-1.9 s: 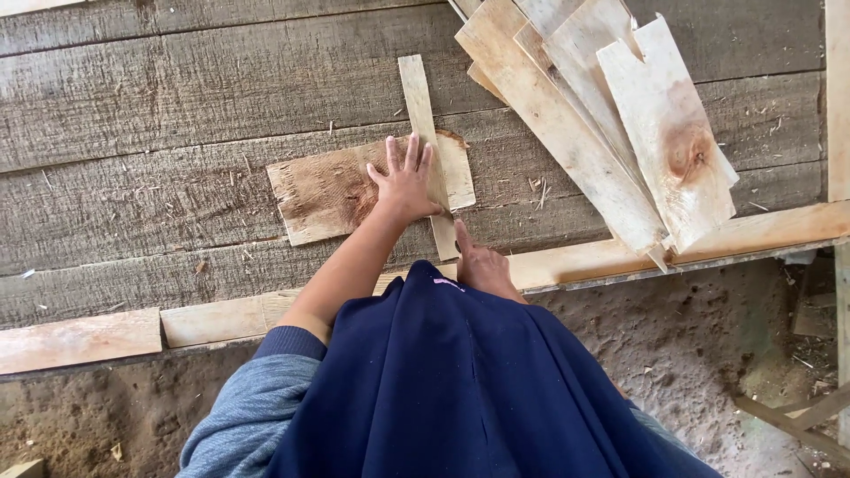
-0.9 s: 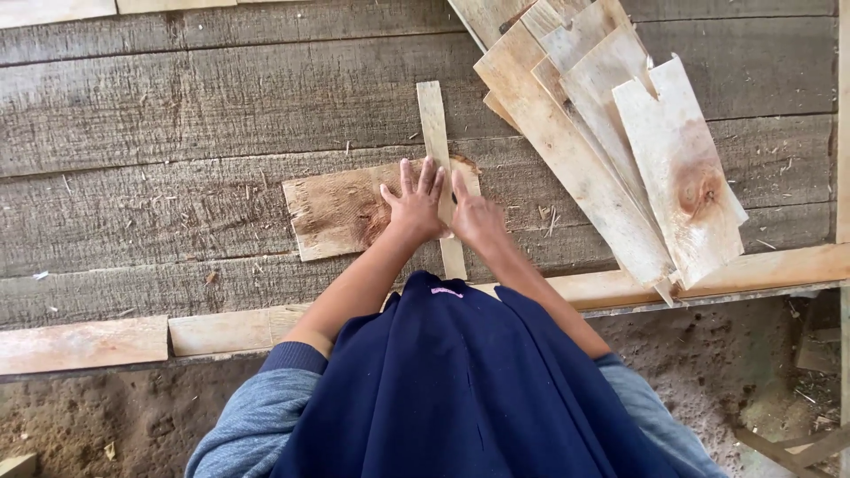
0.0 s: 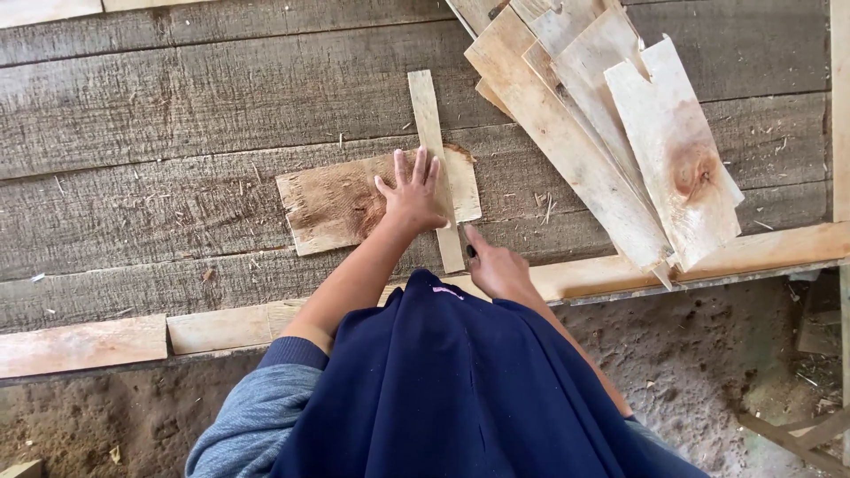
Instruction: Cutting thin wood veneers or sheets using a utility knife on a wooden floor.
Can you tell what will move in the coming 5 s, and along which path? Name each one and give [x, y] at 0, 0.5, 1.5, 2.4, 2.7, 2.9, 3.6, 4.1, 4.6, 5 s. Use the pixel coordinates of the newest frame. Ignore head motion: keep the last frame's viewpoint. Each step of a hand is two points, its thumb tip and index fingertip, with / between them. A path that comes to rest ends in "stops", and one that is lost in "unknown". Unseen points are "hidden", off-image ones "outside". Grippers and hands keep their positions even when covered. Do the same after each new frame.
red utility knife: [471, 250] [448, 169] [466, 254] [450, 175] [456, 199] [461, 226] [468, 186] [451, 172] [462, 220] [471, 250]
right hand: [475, 261]/[469, 232] [452, 181]/[450, 143] [474, 274]/[468, 238] [452, 188]/[449, 149] [463, 214]/[457, 175] [472, 243]/[463, 203] [472, 197]/[473, 161] [455, 184]/[452, 146] [470, 238]/[462, 201] [477, 266]/[468, 234]

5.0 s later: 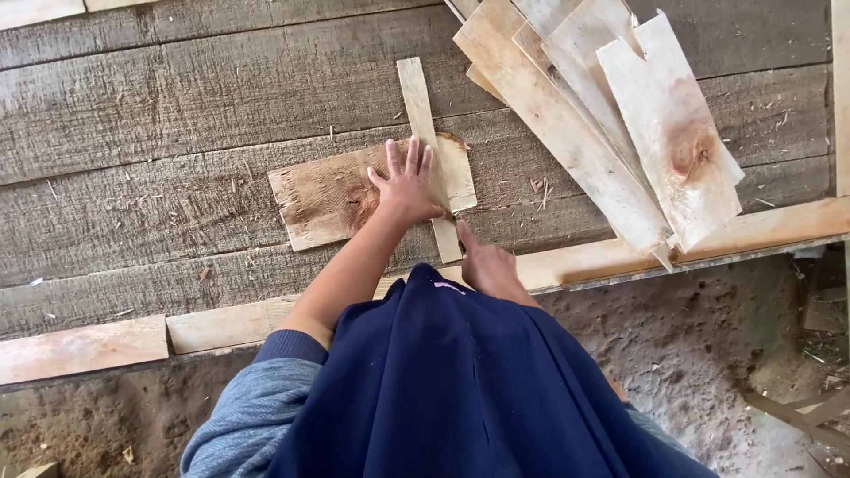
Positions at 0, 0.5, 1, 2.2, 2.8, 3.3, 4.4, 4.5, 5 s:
short knotted veneer sheet: [361, 193] [361, 193] [361, 193] [370, 188] [373, 204] [355, 210] [340, 190] [343, 192] [338, 169]
narrow wooden guide strip: [429, 159] [429, 159] [429, 159] [438, 156] [498, 118] stops
red utility knife: [461, 243] [440, 160] [445, 192] [542, 196] [542, 196] [542, 196] [533, 155] [532, 161] [454, 182]
left hand: [444, 214]/[430, 150] [443, 215]/[431, 152] [444, 215]/[430, 151] [421, 175]/[406, 133] [421, 154]/[413, 158] [437, 162]/[412, 160] [419, 203]/[412, 162] [416, 198]/[421, 163] [414, 191]/[417, 162]
right hand: [470, 259]/[460, 226] [448, 173]/[443, 135] [455, 208]/[452, 170] [435, 232]/[448, 189] [459, 157]/[469, 146] [442, 168]/[450, 170] [517, 191]/[530, 162] [522, 191]/[538, 158] [463, 200]/[458, 169]

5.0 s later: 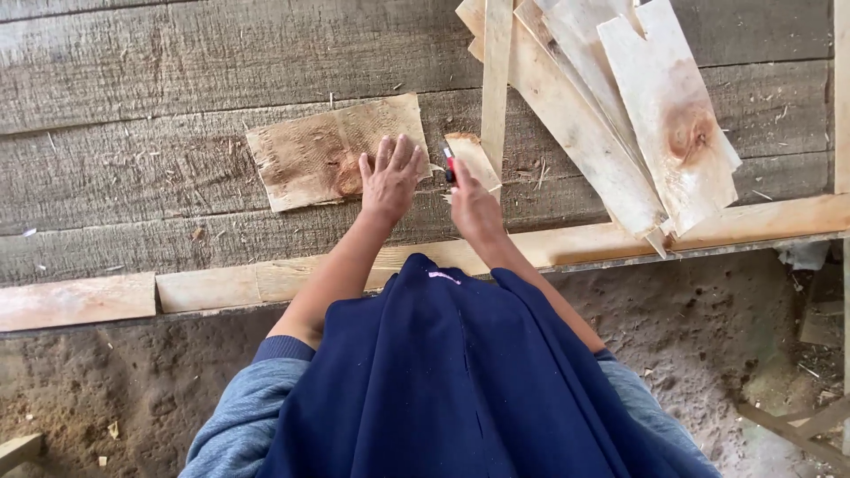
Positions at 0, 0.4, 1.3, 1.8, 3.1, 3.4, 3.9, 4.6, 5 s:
short knotted veneer sheet: [339, 151] [337, 154] [338, 156] [339, 156] [354, 171] [350, 174] stops
red utility knife: [450, 167] [435, 179] [437, 180] [438, 186] [463, 141] [455, 150] [436, 146] [445, 184] [435, 141]
left hand: [413, 179]/[418, 150] [417, 178]/[420, 152] [418, 180]/[422, 155] [421, 179]/[423, 154] [422, 193]/[412, 150] [418, 200]/[417, 160] [412, 201]/[417, 162] stops
right hand: [460, 189]/[456, 157] [448, 203]/[446, 171] [449, 205]/[449, 174] [452, 215]/[447, 177] [450, 165]/[464, 166] [460, 161]/[463, 146] [444, 160]/[446, 131] [459, 196]/[456, 169] [447, 157]/[446, 125]

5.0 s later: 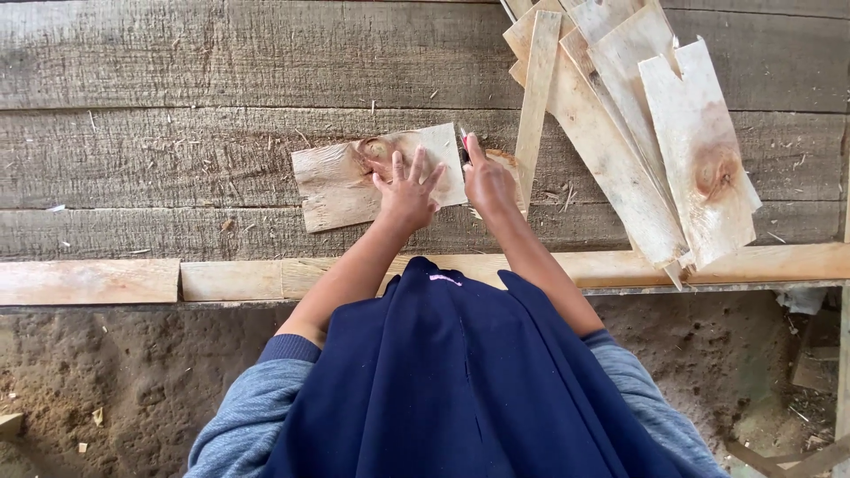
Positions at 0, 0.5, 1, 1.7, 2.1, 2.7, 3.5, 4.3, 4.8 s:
short knotted veneer sheet: [380, 177] [376, 175] [377, 175] [385, 172] [352, 149] [251, 158] stops
narrow wooden guide strip: [533, 117] [533, 117] [533, 117] [533, 117] [533, 117] [533, 117] [533, 117] [533, 117] [520, 105]
red utility knife: [466, 150] [468, 190] [475, 221] [471, 165] [466, 163] [515, 173] [613, 176] [663, 162] [651, 142]
notched veneer sheet with reddish knot: [697, 151] [697, 151] [697, 151] [697, 151] [697, 151] [697, 151] [697, 151] [740, 164] [584, 92]
left hand: [431, 205]/[440, 168] [432, 201]/[437, 165] [431, 202]/[436, 166] [442, 208]/[438, 170] [436, 202]/[445, 162] [465, 220]/[478, 185] [584, 194]/[596, 183] [616, 191]/[611, 181] [499, 122]/[497, 102]
right hand: [473, 167]/[474, 136] [474, 209]/[476, 180] [478, 243]/[481, 212] [466, 187]/[473, 175] [447, 178]/[446, 170] [505, 192]/[522, 183] [603, 186]/[620, 186] [677, 167]/[687, 170] [600, 138]/[613, 142]

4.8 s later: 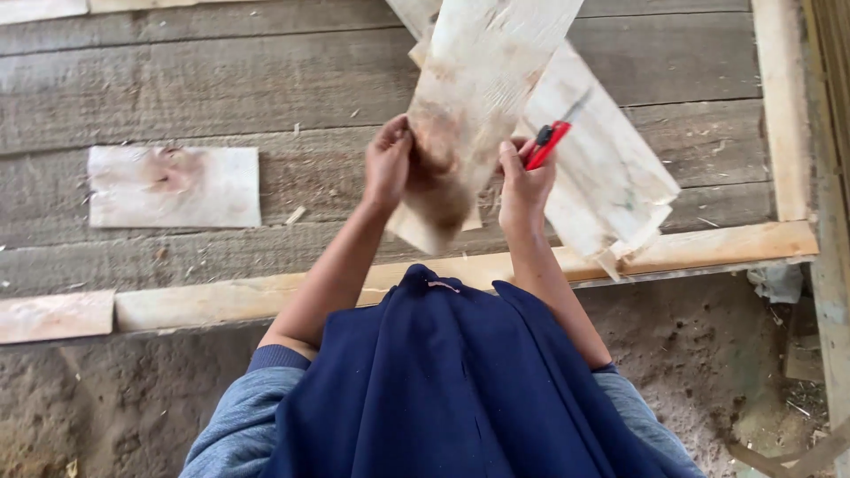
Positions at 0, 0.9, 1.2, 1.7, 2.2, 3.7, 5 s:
narrow wooden guide strip: [433, 114] [405, 95] [377, 160] [376, 160] [378, 162] [374, 166] [370, 173]
red utility knife: [549, 142] [441, 176] [406, 206] [403, 214] [434, 199] [430, 167] [387, 200]
notched veneer sheet with reddish knot: [475, 100] [334, 186] [312, 195] [311, 194] [304, 200] stops
left hand: [413, 133]/[411, 114] [337, 168]/[335, 131] [388, 200]/[376, 161] [389, 204]/[376, 160] [389, 205]/[377, 160] [391, 218]/[376, 161] [386, 223]/[374, 166]
right hand: [499, 142]/[514, 145] [428, 184]/[436, 177] [402, 224]/[408, 213] [401, 232]/[405, 223] [416, 217]/[426, 215] [417, 172]/[427, 173] [385, 217]/[395, 182]

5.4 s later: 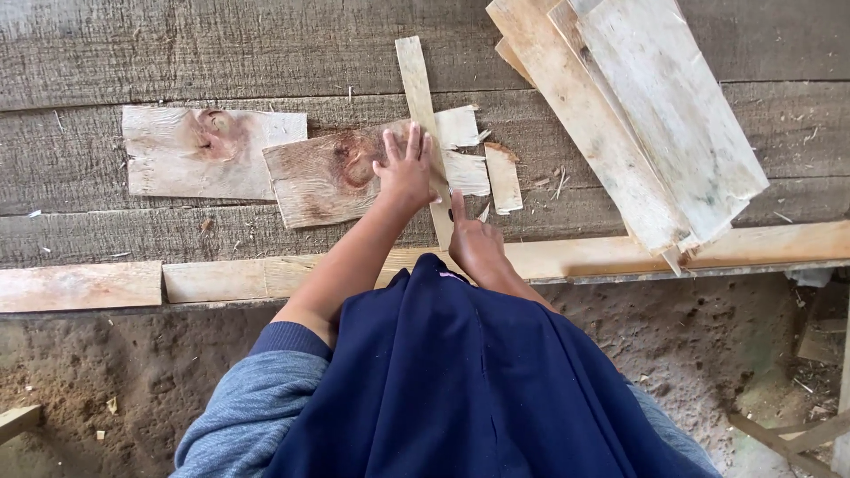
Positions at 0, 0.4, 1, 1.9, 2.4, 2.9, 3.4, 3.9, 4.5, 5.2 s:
red utility knife: [452, 214] [457, 228] [440, 148] [448, 196] [454, 228] [445, 159] [440, 156] [454, 212] [468, 206] [442, 157]
right hand: [463, 236]/[460, 194] [470, 250]/[463, 211] [443, 164]/[443, 123] [456, 213]/[452, 178] [468, 252]/[458, 213] [451, 175]/[450, 138] [444, 171]/[439, 136] [466, 230]/[457, 192] [473, 224]/[470, 186] [446, 172]/[442, 134]

